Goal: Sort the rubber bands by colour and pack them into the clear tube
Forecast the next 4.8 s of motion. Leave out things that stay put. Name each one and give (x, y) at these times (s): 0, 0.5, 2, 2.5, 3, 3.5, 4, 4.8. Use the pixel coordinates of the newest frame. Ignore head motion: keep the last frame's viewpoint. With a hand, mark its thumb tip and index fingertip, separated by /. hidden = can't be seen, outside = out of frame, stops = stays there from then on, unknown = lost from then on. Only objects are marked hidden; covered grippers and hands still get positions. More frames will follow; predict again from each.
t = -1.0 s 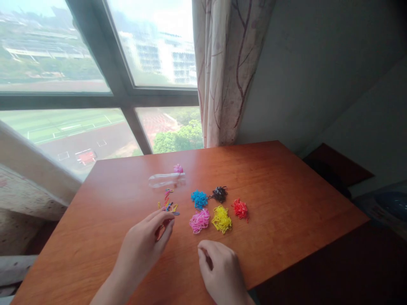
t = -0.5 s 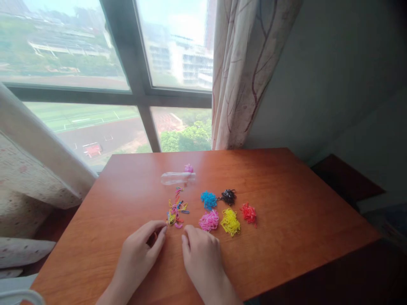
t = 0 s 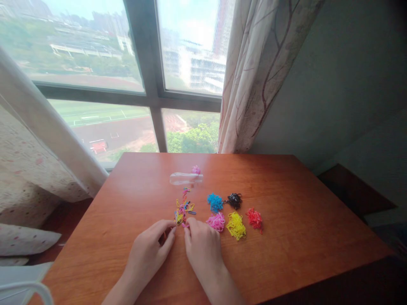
pink rubber band: (185, 225) (184, 225) (208, 244) (214, 227) (214, 228) hidden hidden hidden
yellow rubber band: hidden hidden hidden hidden hidden (178, 221) (177, 223) (240, 217)
left hand: (173, 230)/(178, 229) (173, 231)/(178, 231) (174, 232)/(177, 232) (175, 231)/(177, 231) (174, 229)/(175, 228) (174, 226)/(176, 226) (174, 227)/(176, 228) (233, 217)/(237, 219)
right hand: (189, 228)/(187, 231) (190, 228)/(186, 233) (215, 245)/(210, 249) (220, 231)/(215, 235) (219, 231)/(215, 235) (201, 244)/(197, 253) (198, 252)/(195, 261) (200, 257)/(193, 260)

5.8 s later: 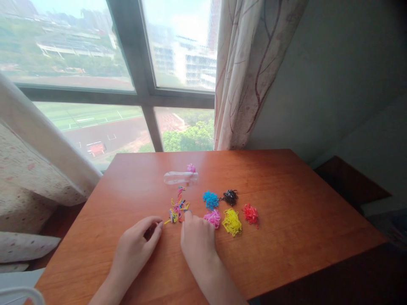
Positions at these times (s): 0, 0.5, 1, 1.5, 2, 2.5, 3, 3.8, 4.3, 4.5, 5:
red rubber band: (182, 219) (202, 219) (254, 221) (251, 220) (250, 221) hidden hidden hidden hidden hidden hidden
yellow rubber band: (167, 222) (167, 222) (167, 222) (167, 222) (167, 222) (167, 222) (167, 223) (209, 220) (231, 214) hidden hidden
left hand: (161, 226)/(162, 226) (161, 228)/(163, 227) (161, 228)/(164, 227) (162, 228)/(163, 227) (163, 228)/(163, 227) (160, 226)/(162, 224) (161, 228)/(162, 227) (200, 219)/(202, 224) (225, 215)/(227, 219) (212, 211)/(215, 215) (168, 217)/(168, 219)
right hand: (193, 224)/(187, 223) (210, 221)/(206, 225) (258, 226)/(256, 227) (254, 227)/(252, 227) (252, 226)/(251, 228) (207, 242)/(204, 249) (196, 253)/(195, 261) (198, 254)/(196, 262) (204, 256)/(200, 264) (201, 256)/(198, 262) (196, 238)/(192, 242)

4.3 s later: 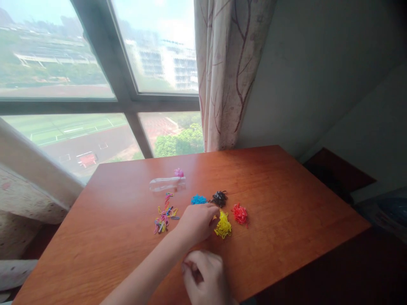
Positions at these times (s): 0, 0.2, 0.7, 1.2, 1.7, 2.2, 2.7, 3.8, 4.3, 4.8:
blue rubber band: (175, 218) (175, 218) (175, 218) (175, 218) (176, 219) (199, 206) hidden hidden hidden hidden
red rubber band: hidden hidden hidden hidden (164, 202) (164, 202) (164, 202) (165, 205) (166, 207) (189, 235)
left hand: (213, 219)/(216, 223) (199, 216)/(203, 220) (154, 227)/(155, 229) (154, 230)/(158, 230) (154, 231)/(158, 233) (154, 231)/(158, 233) (154, 232)/(158, 232) (153, 231)/(156, 233) (152, 230)/(156, 231) (151, 238)/(153, 237)
right hand: (190, 266)/(187, 274) (188, 266)/(184, 272) (184, 246)/(179, 252) (173, 232)/(172, 232) (180, 221)/(179, 223) (203, 206)/(202, 207) (194, 215)/(193, 216) (171, 204)/(170, 204) (170, 208)/(171, 209) (197, 236)/(194, 240)

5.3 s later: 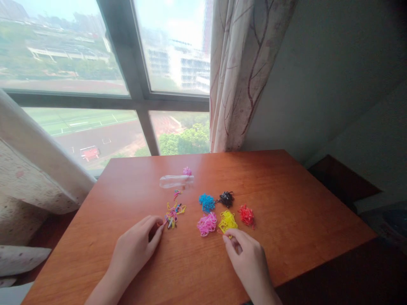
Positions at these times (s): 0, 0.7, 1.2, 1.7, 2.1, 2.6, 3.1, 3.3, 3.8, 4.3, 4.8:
red rubber band: (224, 234) (249, 222) (248, 220) hidden hidden hidden hidden hidden hidden hidden hidden
pink rubber band: (165, 221) (165, 221) (164, 222) (162, 222) (196, 224) (202, 224) hidden hidden hidden hidden hidden
left hand: (161, 228)/(162, 229) (162, 227)/(161, 229) (161, 227)/(159, 229) (162, 225)/(162, 226) (191, 227)/(193, 233) (197, 227)/(200, 231) (162, 219)/(162, 220) (161, 224)/(160, 222) (161, 225)/(162, 226) (161, 226)/(163, 229) (161, 227)/(163, 230)
right hand: (227, 237)/(224, 240) (252, 223)/(251, 227) (250, 225)/(250, 229) (205, 246)/(204, 256) (204, 251)/(204, 262) (205, 253)/(204, 264) (203, 253)/(204, 264) (203, 253)/(205, 264) (180, 243)/(176, 236) (182, 199)/(180, 195) (176, 220)/(173, 218)

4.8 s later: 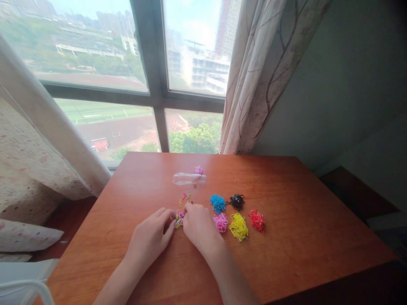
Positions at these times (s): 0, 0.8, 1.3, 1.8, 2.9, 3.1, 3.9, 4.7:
yellow rubber band: hidden (187, 228) (185, 232) (229, 229) hidden hidden hidden hidden
yellow rubber band: (181, 202) (181, 202) (181, 202) (181, 202) (181, 202) (181, 202) (182, 202) (237, 218)
left hand: (174, 221)/(175, 224) (177, 228)/(181, 228) (177, 228)/(180, 230) (175, 224)/(175, 228) (176, 226)/(176, 228) (173, 218)/(176, 214) (178, 205)/(178, 209) (231, 227)/(231, 232)
right hand: (188, 216)/(185, 214) (195, 234)/(189, 233) (195, 236)/(189, 238) (234, 234)/(230, 239) (204, 250)/(201, 255) (200, 252)/(197, 258) (201, 253)/(198, 259) (205, 271)/(201, 274)

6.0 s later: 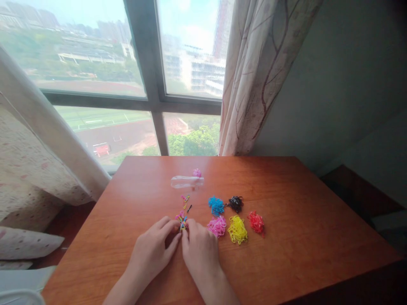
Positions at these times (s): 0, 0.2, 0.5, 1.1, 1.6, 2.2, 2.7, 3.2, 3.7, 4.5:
pink rubber band: hidden hidden hidden (187, 223) (188, 224) (202, 226) (220, 229) hidden hidden hidden
left hand: (177, 234)/(181, 231) (176, 231)/(179, 233) (176, 229)/(179, 228) (173, 228)/(177, 224) (173, 229)/(178, 228) (174, 230)/(178, 230) (173, 230)/(177, 228) (176, 233)/(178, 234) (176, 237)/(181, 240) (174, 235)/(177, 240)
right hand: (190, 231)/(185, 230) (191, 229)/(188, 230) (193, 234)/(190, 230) (194, 233)/(190, 233) (193, 228)/(188, 232) (209, 231)/(203, 235) (225, 234)/(219, 233) (196, 246)/(191, 251) (197, 246)/(191, 250) (198, 238)/(193, 242)

